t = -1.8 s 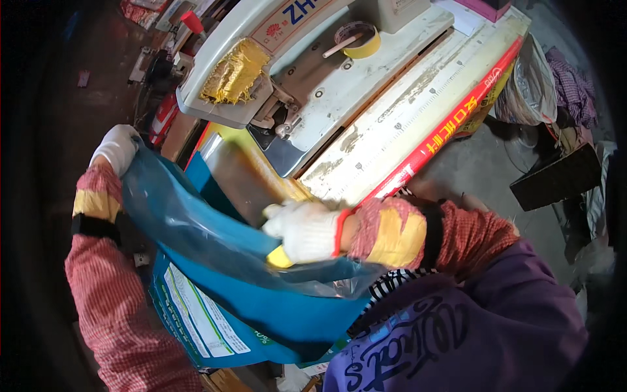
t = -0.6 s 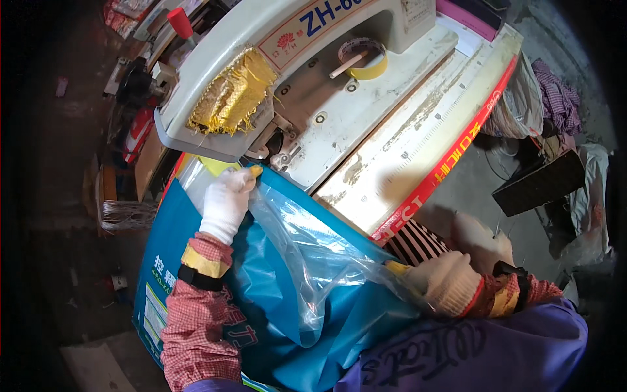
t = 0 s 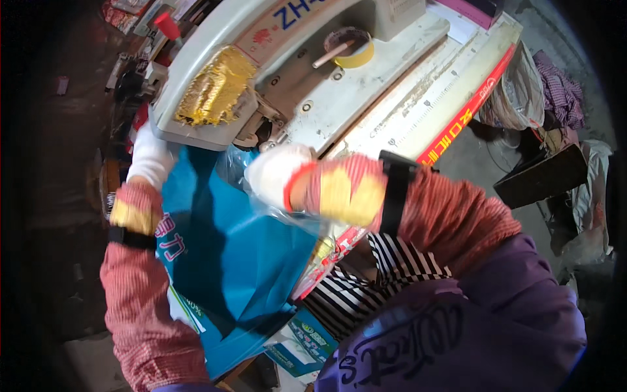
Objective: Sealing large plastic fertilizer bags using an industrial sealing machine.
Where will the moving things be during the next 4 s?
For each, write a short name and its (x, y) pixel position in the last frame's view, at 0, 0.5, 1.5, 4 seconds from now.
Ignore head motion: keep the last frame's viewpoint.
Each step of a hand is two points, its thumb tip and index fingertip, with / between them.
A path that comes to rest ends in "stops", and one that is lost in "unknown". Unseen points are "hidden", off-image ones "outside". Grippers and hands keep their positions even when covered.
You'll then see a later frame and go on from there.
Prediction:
teal fertilizer bag with clear liner: (230, 260) (210, 229) (226, 268) (185, 231)
left hand: (176, 137)/(170, 125) (330, 297)/(347, 286) (349, 363)/(337, 364) (360, 332)/(354, 316)
right hand: (266, 188)/(268, 183) (267, 187)/(263, 184) (368, 190)/(385, 183) (266, 224)/(262, 215)

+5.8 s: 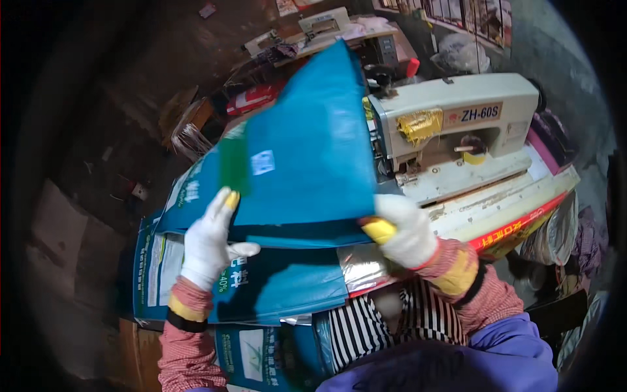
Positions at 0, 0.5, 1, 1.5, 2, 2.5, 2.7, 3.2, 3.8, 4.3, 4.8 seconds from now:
teal fertilizer bag with clear liner: (274, 162) (260, 225) (258, 273) (248, 289) (247, 310) (251, 335) (252, 330) (250, 361) (280, 366) (285, 364) (332, 363)
left hand: (240, 230)/(230, 189) (194, 276)/(195, 273) (255, 353)/(229, 351) (284, 370)/(283, 360) outside outside/(275, 391) outside/(278, 391) outside outside outside (345, 292)/(342, 281)
right hand: (359, 223)/(351, 212) (334, 322)/(324, 310) (351, 252)/(352, 245) (349, 252)/(341, 247) (317, 257)/(315, 251) (327, 251)/(315, 230) (343, 254)/(333, 238) (355, 336)/(338, 332) (323, 315)/(320, 310) (328, 340)/(311, 344) (359, 325)/(355, 327)

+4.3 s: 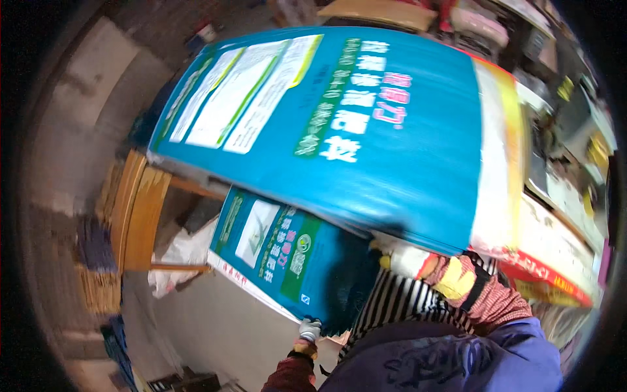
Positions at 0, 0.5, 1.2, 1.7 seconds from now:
teal fertilizer bag with clear liner: (289, 260) (415, 325) stops
teal fertilizer bag with clear liner: (328, 118) (328, 118) (339, 103) (330, 110)
left hand: (313, 315)/(314, 317) (460, 238)/(465, 225) (474, 214)/(471, 194) (469, 257)/(468, 255)
right hand: (384, 275)/(363, 269) (446, 283)/(436, 282) (519, 204)/(512, 195) (494, 212)/(483, 213)

